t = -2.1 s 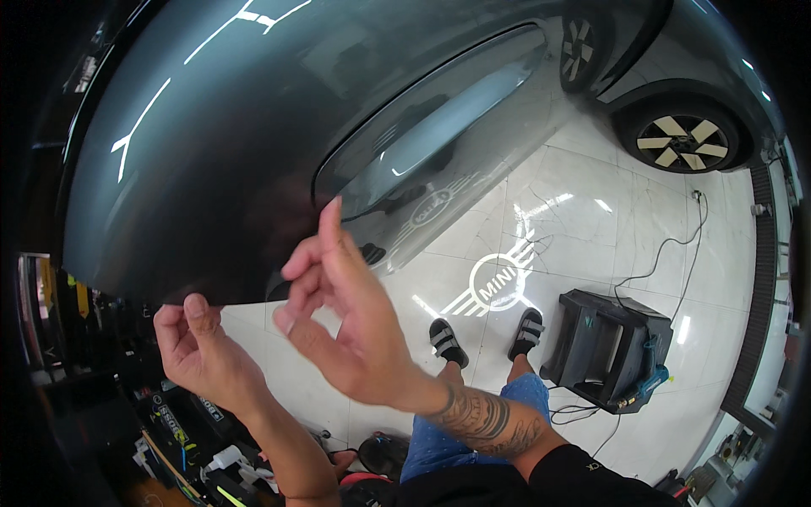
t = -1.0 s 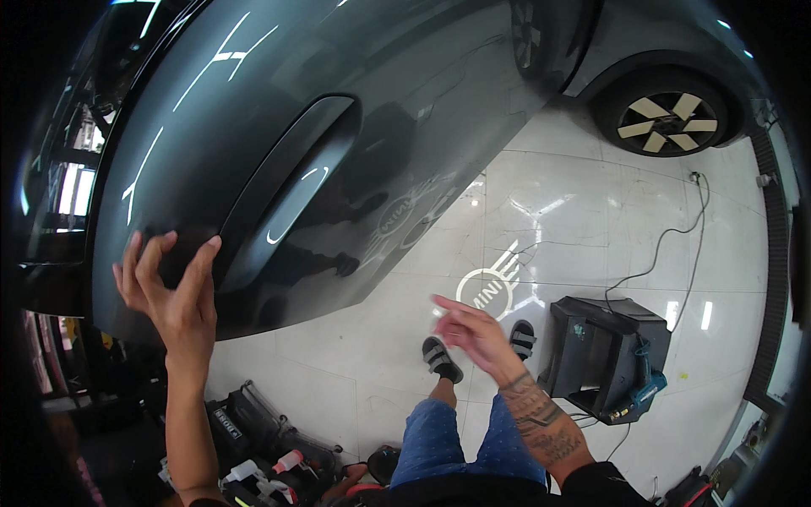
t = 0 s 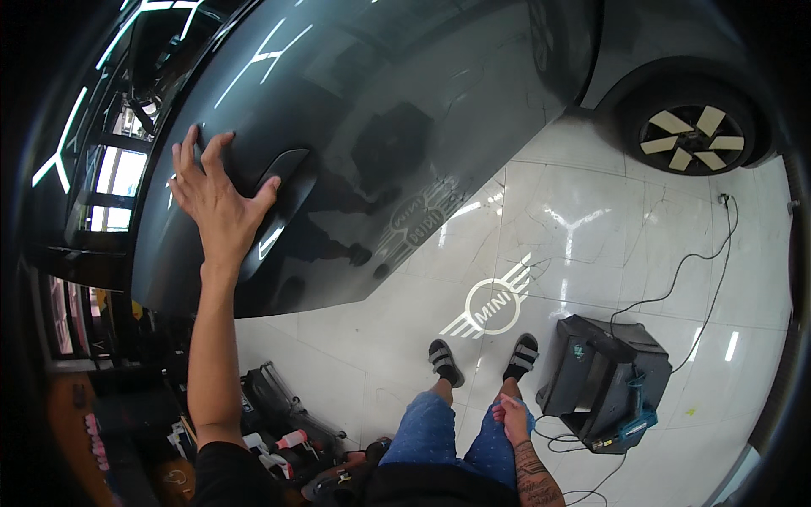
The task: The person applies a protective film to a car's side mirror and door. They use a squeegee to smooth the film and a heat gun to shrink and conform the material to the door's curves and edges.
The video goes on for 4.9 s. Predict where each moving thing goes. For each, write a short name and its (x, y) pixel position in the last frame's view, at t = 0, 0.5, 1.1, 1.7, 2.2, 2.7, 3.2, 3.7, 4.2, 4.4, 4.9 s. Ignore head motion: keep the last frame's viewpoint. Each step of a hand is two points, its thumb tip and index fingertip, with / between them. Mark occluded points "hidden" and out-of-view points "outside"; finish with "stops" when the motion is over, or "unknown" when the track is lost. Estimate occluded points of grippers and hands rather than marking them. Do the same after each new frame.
teal heat gun: (640, 416) (640, 416) (640, 416) (640, 416) (640, 416) (640, 416) (640, 416) (623, 420) (658, 374) (606, 404) outside
left hand: (274, 176)/(232, 132) (257, 248)/(253, 212) (291, 403)/(281, 384) (288, 403)/(282, 391) (301, 417)/(298, 410) (306, 392)/(311, 390) (310, 439)/(309, 429) outside/(335, 499) (393, 499)/(390, 486) (414, 483)/(410, 471) (399, 464)/(402, 454)
right hand: (504, 399)/(499, 395) (502, 379)/(496, 382) (339, 145)/(357, 152) (365, 139)/(381, 129) (352, 145)/(350, 138) (374, 232)/(384, 208) (587, 401)/(584, 396) (619, 395)/(612, 392) (635, 372)/(640, 359) (597, 386)/(601, 354) (399, 483)/(372, 444)

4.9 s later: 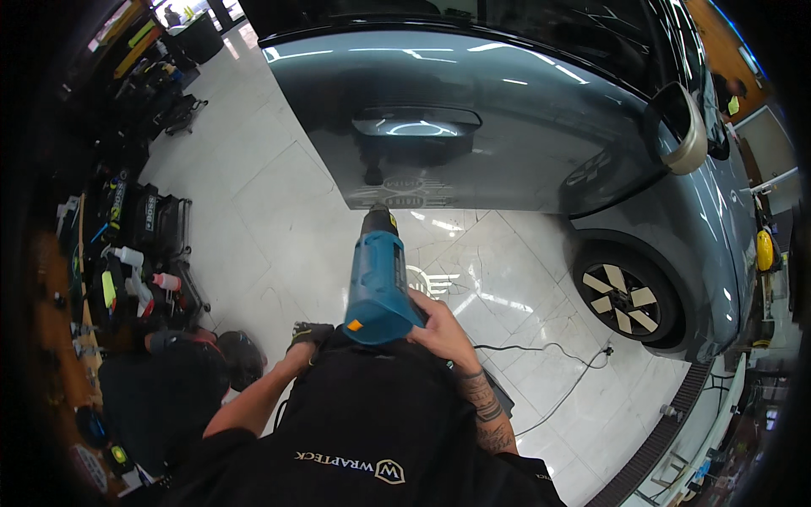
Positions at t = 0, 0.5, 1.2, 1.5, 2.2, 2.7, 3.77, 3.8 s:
teal heat gun: (380, 285) (449, 173) (608, 240) (604, 201) (563, 81) (598, 108) (611, 96) (608, 88)
black squeegee: hidden (243, 290) (330, 184) stops
gray car door: (450, 139) (450, 139) (426, 147) (431, 150) (420, 156) (430, 159) (417, 161) (418, 161)
left hand: (320, 344)/(325, 337) (243, 275)/(246, 278) (338, 158)/(329, 163) stops
right hand: (402, 331)/(399, 292) (469, 279)/(463, 279) (532, 292)/(533, 256) (505, 269)/(486, 225) (456, 226)/(402, 222) (507, 235)/(463, 213) (495, 226)/(462, 190) (485, 226)/(449, 193)

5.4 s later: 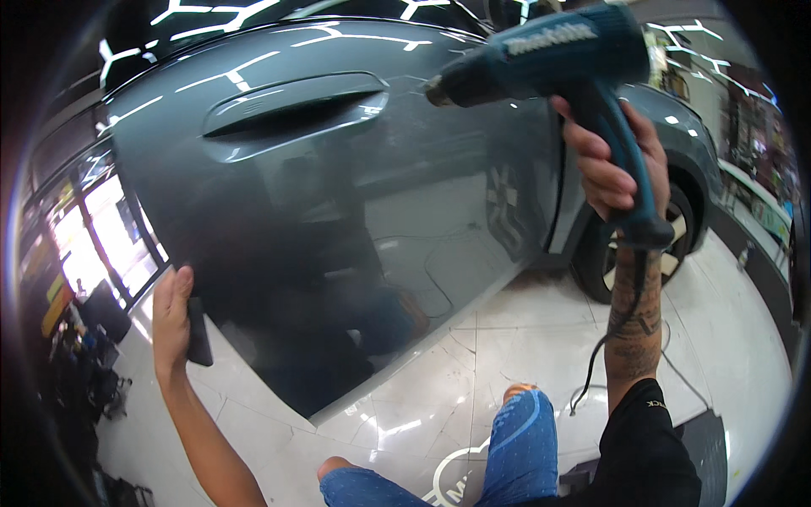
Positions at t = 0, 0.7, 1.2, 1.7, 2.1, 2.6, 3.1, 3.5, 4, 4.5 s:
teal heat gun: (570, 70) (703, 441) hidden hidden hidden hidden hidden hidden hidden hidden
black squeegee: (198, 332) (177, 342) (426, 376) (257, 74) (195, 120) (195, 136) (205, 138) (205, 130) (216, 106) (204, 120)
gray car door: (355, 209) (358, 211) (335, 239) (327, 221) (304, 236) (300, 228) (305, 228) (314, 222) stops
left hand: (177, 271)/(186, 285) (163, 278)/(163, 263) (371, 310)/(374, 310) (212, 247)/(178, 241) (212, 253)/(186, 242) stops
right hand: (627, 105)/(557, 99) (690, 455)/(704, 450) (533, 447)/(534, 313) (249, 94)/(251, 76) (207, 113)/(198, 109) (201, 132)/(202, 123) (202, 125)/(210, 118) (207, 117)/(210, 112) (226, 97)/(222, 86) (209, 108)/(210, 104)

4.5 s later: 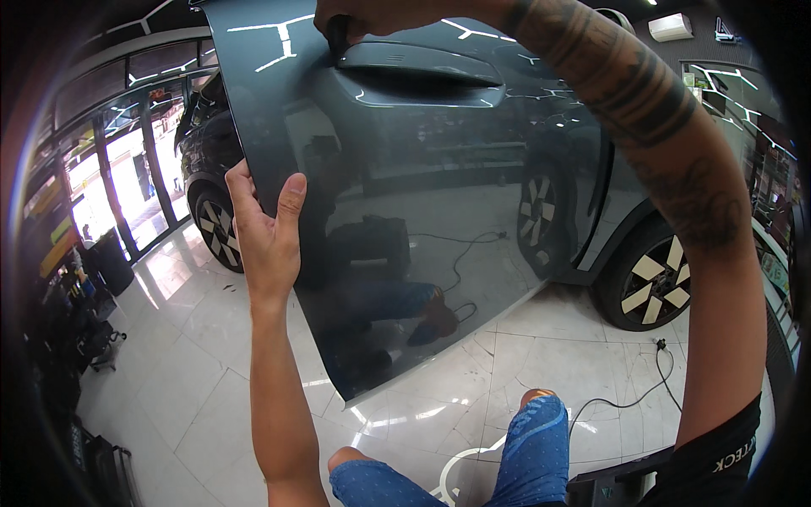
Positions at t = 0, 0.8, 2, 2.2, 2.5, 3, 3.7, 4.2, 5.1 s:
black squeegee: (337, 35) (346, 32) (389, 29) (394, 28) (409, 7) (378, 20) (413, 29) (435, 33) (486, 57)
gray car door: (433, 172) (432, 169) (447, 164) (445, 165) (442, 164) (446, 158) (446, 156) (448, 154) (453, 164)
left hand: (301, 171)/(268, 160) (298, 176)/(267, 166) (336, 60)/(331, 24) (311, 59)/(297, 20) (323, 70)/(316, 25) (345, 68)/(340, 28) (372, 71)/(335, 28) (366, 71)/(331, 26) (349, 73)/(314, 28)
right hand: (350, 24)/(348, 23) (366, 24)/(360, 13) (396, 26)/(403, 19) (399, 32)/(408, 24) (418, 8)/(410, 4) (385, 19)/(369, 7) (428, 27)/(414, 17) (444, 27)/(433, 18) (493, 54)/(486, 44)

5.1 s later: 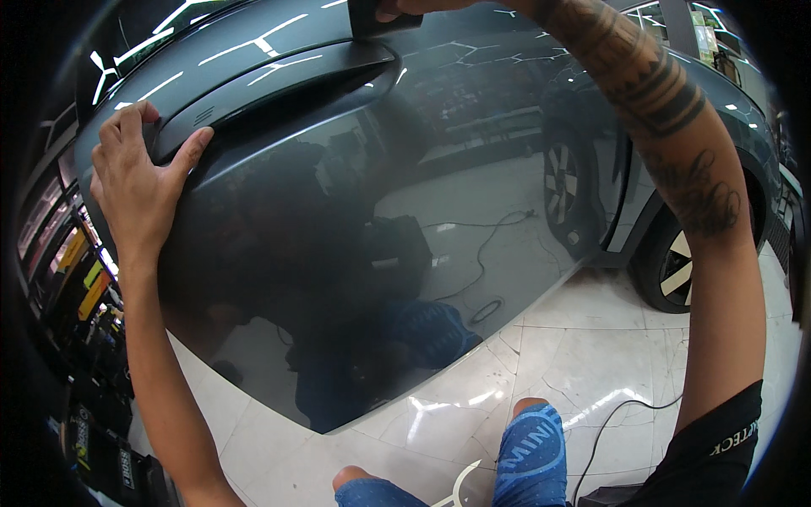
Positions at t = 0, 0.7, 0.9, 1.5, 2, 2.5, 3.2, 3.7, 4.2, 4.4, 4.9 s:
black squeegee: (381, 16) (362, 9) (370, 10) (404, 11) (423, 25) outside (435, 37) (453, 46) (408, 102) (415, 108) (368, 166)
left hand: (202, 135)/(151, 115) (213, 124)/(162, 103) (209, 125)/(159, 103) (201, 134)/(156, 108) (197, 139)/(156, 113) (195, 133)/(159, 105) (194, 192)/(175, 155) (403, 127)/(360, 76) (282, 165)/(265, 120) (265, 166)/(252, 128) (255, 177)/(248, 132)
right hand: (387, 9)/outside (376, 1)/outside (379, 2)/outside (414, 2)/outside (430, 17)/(431, 14) outside (438, 26)/(444, 30) (448, 52)/(447, 36) (447, 108)/(407, 90) (448, 120)/(402, 98) (372, 159)/(363, 147)

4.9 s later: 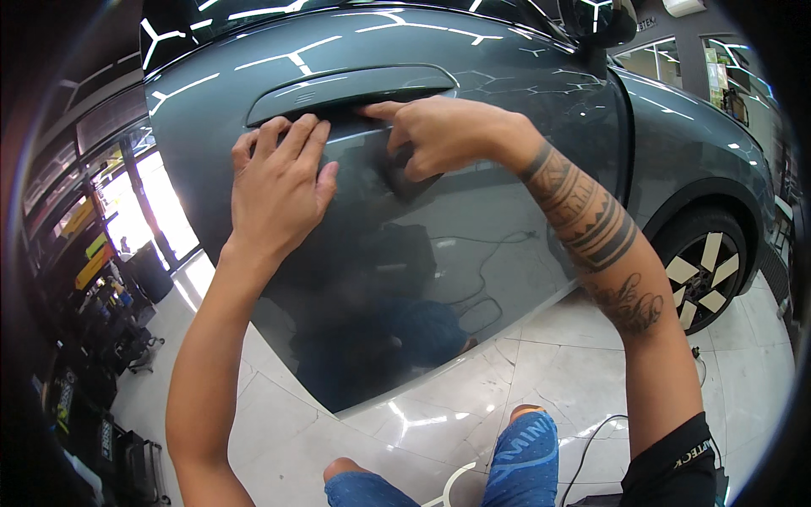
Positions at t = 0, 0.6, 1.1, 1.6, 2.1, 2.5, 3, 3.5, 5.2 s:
black squeegee: (412, 171) (453, 187) (436, 155) (420, 128) (406, 105) (343, 183) (395, 169) (388, 149) (491, 181)
left hand: (322, 162)/(324, 125) (266, 200)/(282, 159) (226, 410)/(241, 388) outside (161, 462)/(173, 463) (158, 428)/(170, 435) (146, 451)/(160, 456) (129, 451)/(142, 458) unknown
right hand: (417, 166)/(408, 157) (486, 188)/(454, 180) (356, 234)/(372, 144) (352, 243)/(351, 172) (414, 125)/(400, 94) (348, 213)/(345, 139) (384, 193)/(420, 138) (379, 169)/(425, 121) (472, 201)/(501, 137)

